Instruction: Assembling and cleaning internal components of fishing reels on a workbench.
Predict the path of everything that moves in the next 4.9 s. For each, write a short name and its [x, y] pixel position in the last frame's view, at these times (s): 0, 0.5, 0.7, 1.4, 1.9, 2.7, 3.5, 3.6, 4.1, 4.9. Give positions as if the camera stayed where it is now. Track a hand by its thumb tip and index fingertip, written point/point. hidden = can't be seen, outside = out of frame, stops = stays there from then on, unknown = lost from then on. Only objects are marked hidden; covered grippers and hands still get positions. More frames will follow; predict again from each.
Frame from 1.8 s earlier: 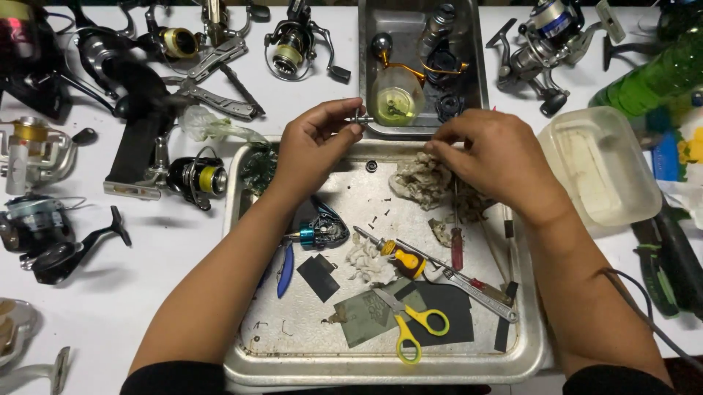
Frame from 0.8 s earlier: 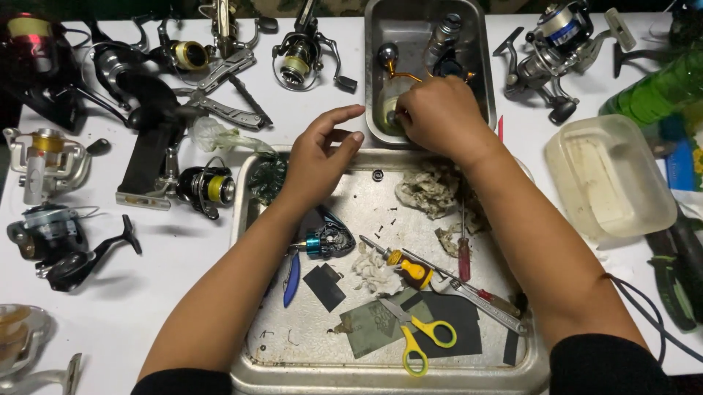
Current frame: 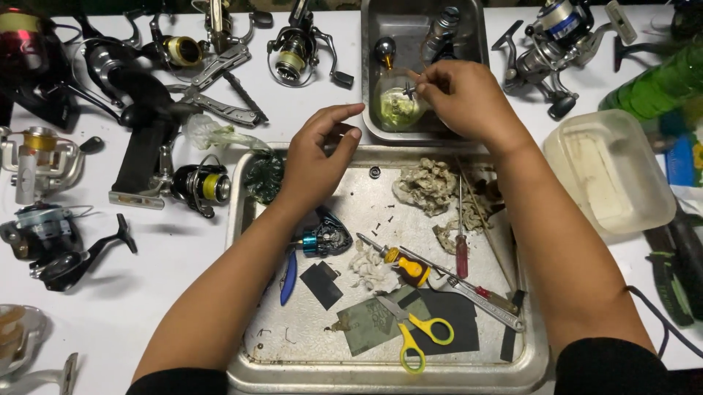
small metal gear with shaft: [409, 93] [400, 75] [406, 75] [381, 79] [383, 83] [398, 74] [401, 74] [401, 75] [402, 71] [404, 79]
left hand: [357, 132]/[364, 107] [392, 79]/[391, 58] [402, 74]/[404, 62] [385, 88]/[382, 67] [384, 94]/[383, 70] [395, 70]/[404, 70] [395, 70]/[404, 63] [399, 71]/[403, 67] [405, 85]/[398, 63] [402, 84]/[404, 52]
right hand: [422, 87]/[417, 93] [415, 72]/[412, 81] [409, 79]/[402, 65] [403, 103]/[396, 88] [397, 87]/[397, 92] [407, 77]/[399, 70] [412, 76]/[404, 59] [411, 75]/[401, 70] [413, 71]/[407, 62] [415, 79]/[409, 68]

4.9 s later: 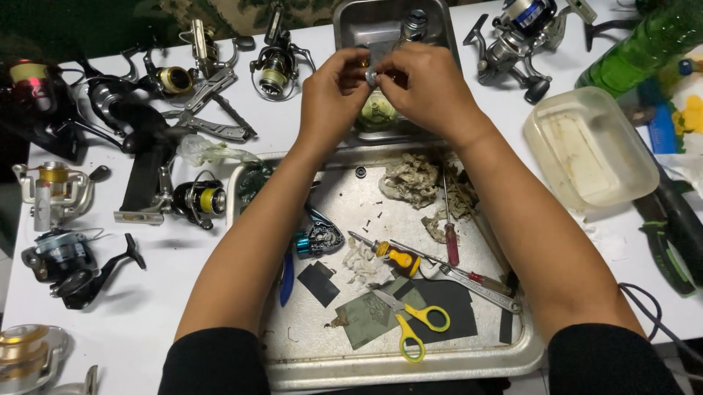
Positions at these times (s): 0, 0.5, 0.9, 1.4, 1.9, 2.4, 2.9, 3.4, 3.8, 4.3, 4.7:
small metal gear with shaft: [371, 79] [385, 126] [376, 175] [362, 161] [352, 148] [357, 150] [406, 171] [409, 171] [407, 178] [400, 171] [407, 173]
white tissue piece: [366, 264] [366, 264] [366, 264] [366, 264] [366, 264] [394, 212] [405, 152] [407, 152] [405, 156] [413, 156] [421, 170]
dirty crumpled paper wad: [411, 180] [411, 180] [405, 178] [397, 177] [406, 172] [422, 162] stops
left hand: [370, 84]/[368, 54] [381, 138]/[383, 112] [372, 181]/[379, 164] [363, 163]/[366, 154] [347, 152]/[349, 143] [351, 153]/[351, 141] [402, 171]/[402, 158] [402, 174]/[403, 157] [398, 169]/[402, 176] [391, 164]/[394, 181] [401, 173]/[399, 179]
right hand: [381, 78]/[375, 68] [393, 127]/[391, 120] [423, 175]/[416, 167] [401, 194]/[401, 187] [429, 186]/[403, 168] [403, 220]/[397, 209] [408, 179]/[408, 171] [418, 177]/[415, 167] [419, 182]/[410, 173] [419, 176]/[421, 162] [427, 171]/[426, 160]

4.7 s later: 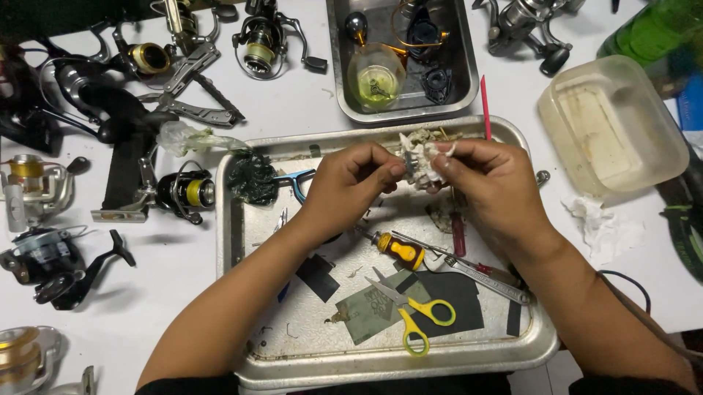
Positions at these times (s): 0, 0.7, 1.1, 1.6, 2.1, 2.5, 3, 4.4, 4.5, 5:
small metal gear with shaft: [410, 165] [411, 173] [408, 170] [409, 175] [409, 190] [407, 194] [409, 200] [411, 183] stops
white tissue piece: [425, 160] [419, 183] [428, 157] [421, 159] [416, 176] [415, 180] [415, 187] [417, 180] [422, 178] [400, 167]
left hand: [403, 165]/[401, 171] [408, 170]/[400, 183] [397, 164]/[395, 181] [398, 172]/[396, 189] [400, 182]/[397, 199] [397, 182]/[395, 201] [405, 190]/[400, 210] [403, 187]/[402, 185] [405, 190]/[405, 182] [401, 186]/[401, 172]
right hand: [432, 162]/[430, 150] [424, 178]/[418, 172] [428, 172]/[424, 166] [416, 177]/[421, 182] [416, 192]/[424, 189] [416, 202]/[420, 198] [412, 215]/[420, 208] [419, 187]/[418, 179] [422, 182]/[420, 172] [411, 184]/[399, 162]

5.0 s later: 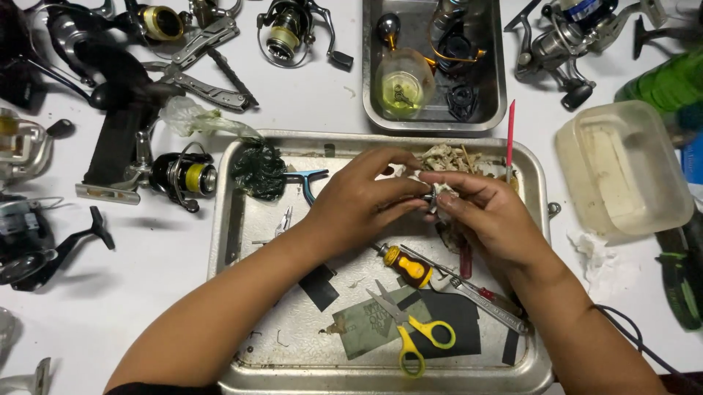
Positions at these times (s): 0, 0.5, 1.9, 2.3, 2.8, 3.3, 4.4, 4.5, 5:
small metal gear with shaft: [432, 197] [434, 191] [438, 175] hidden hidden hidden [442, 182] [444, 181] [445, 176]
white tissue piece: [422, 181] [414, 183] [428, 190] [434, 181] [433, 190] [432, 193] [432, 193] [432, 194] [431, 188]
left hand: [422, 202]/[425, 188] [416, 192]/[425, 167] [422, 193]/[433, 177] [422, 186]/[422, 165] [418, 193]/[420, 172] [421, 194]/[428, 179] [428, 199]/[432, 193] [426, 189]/[430, 182] [422, 184]/[430, 163]
right hand: [433, 200]/[421, 175] [439, 193]/[434, 169] [437, 186]/[443, 165] [433, 196]/[445, 179] [441, 188]/[436, 181] [443, 187]/[440, 182] [438, 199]/[444, 175] [440, 197]/[448, 165] [450, 193]/[447, 158]

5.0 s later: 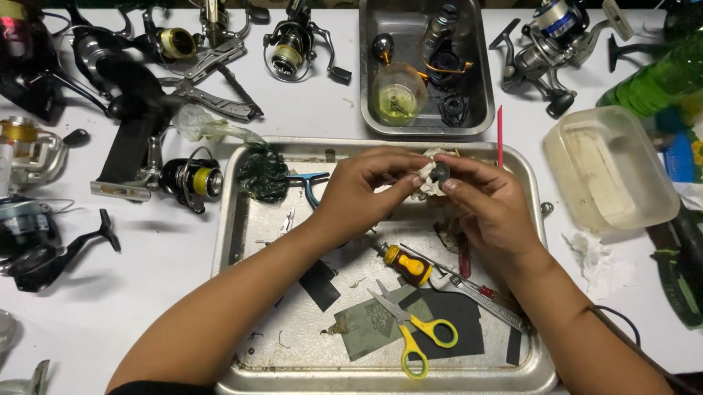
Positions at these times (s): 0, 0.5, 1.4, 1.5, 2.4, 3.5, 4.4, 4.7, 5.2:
small metal gear with shaft: [440, 172] [447, 173] [432, 199] [429, 200] [439, 200] [434, 206] [388, 147] stops
white tissue piece: [427, 181] [403, 166] [393, 195] [392, 197] hidden hidden [366, 187] stops
red-handled screwdriver: [464, 258] [464, 258] [464, 258] [464, 258] [464, 258] [464, 258] [464, 258] [464, 258] [476, 243]
left hand: [419, 178]/[425, 157] [392, 157]/[404, 143] [416, 193]/[421, 185] [417, 195]/[420, 187] [412, 192]/[408, 191] [417, 199]/[421, 186] [386, 162]/[386, 130] [387, 161]/[387, 128] [389, 159]/[389, 125]
right hand: [445, 187]/[442, 156] [460, 179]/[444, 156] [445, 201]/[434, 184] [440, 202]/[431, 186] [450, 190]/[433, 187] [443, 193]/[423, 185] [473, 162]/[471, 154] [458, 204]/[465, 193] [477, 206]/[479, 164]

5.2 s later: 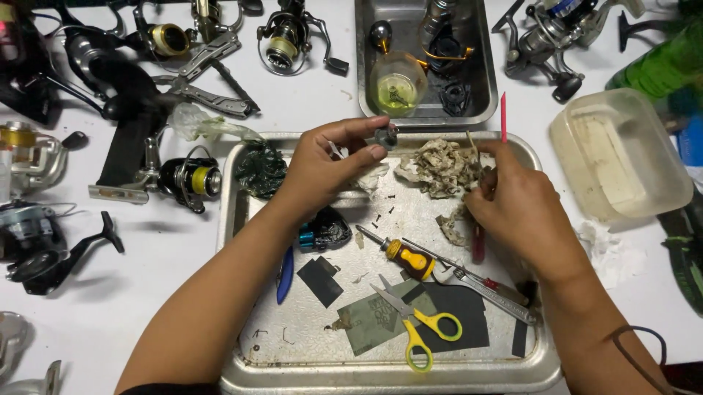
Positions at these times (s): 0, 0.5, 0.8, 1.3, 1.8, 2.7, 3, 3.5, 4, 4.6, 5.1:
small metal gear with shaft: [386, 137] [390, 144] [391, 146] [404, 166] [409, 176] [394, 153] [386, 139] [382, 134] [386, 140] [413, 180] [487, 71]
red-handled screwdriver: [478, 235] [477, 186] [486, 182] [495, 180] [485, 179] [487, 168] [467, 178] [458, 203] [451, 224] [485, 252] [485, 252]
left hand: [387, 151]/[386, 116] [390, 163]/[391, 131] [391, 164]/[390, 133] [401, 187]/[405, 155] [405, 195]/[411, 160] [392, 171]/[393, 140] [384, 159]/[382, 125] [381, 154]/[379, 120] [385, 160]/[385, 125] [410, 195]/[417, 151] [391, 176]/[409, 137]
right hand: [479, 196]/[481, 152] [471, 178]/[464, 163] [471, 173]/[464, 163] [476, 187]/[457, 179] [479, 180]/[455, 181] [483, 172]/[478, 168] [467, 199]/[452, 180] [483, 217]/[467, 202] [464, 235]/[465, 233] [422, 187]/[419, 175] [491, 81]/[491, 63]

